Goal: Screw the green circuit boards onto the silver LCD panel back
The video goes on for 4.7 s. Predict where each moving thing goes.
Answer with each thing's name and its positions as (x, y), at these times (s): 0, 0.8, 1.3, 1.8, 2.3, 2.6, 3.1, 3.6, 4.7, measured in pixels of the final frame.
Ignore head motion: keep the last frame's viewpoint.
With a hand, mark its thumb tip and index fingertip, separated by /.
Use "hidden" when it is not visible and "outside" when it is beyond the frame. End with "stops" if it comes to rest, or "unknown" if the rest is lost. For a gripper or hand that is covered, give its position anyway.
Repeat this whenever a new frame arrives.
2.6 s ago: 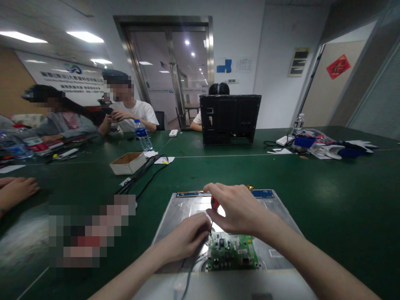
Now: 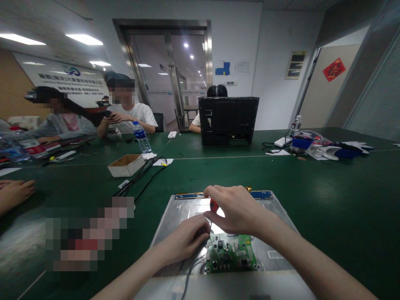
right hand: (208, 213)/(207, 203) (214, 213)/(209, 206) (207, 214)/(211, 209) (208, 214)/(211, 207) (212, 212)/(209, 205) (207, 217)/(209, 205) (209, 214)/(208, 205) (216, 215)/(208, 207) (215, 216)/(207, 206)

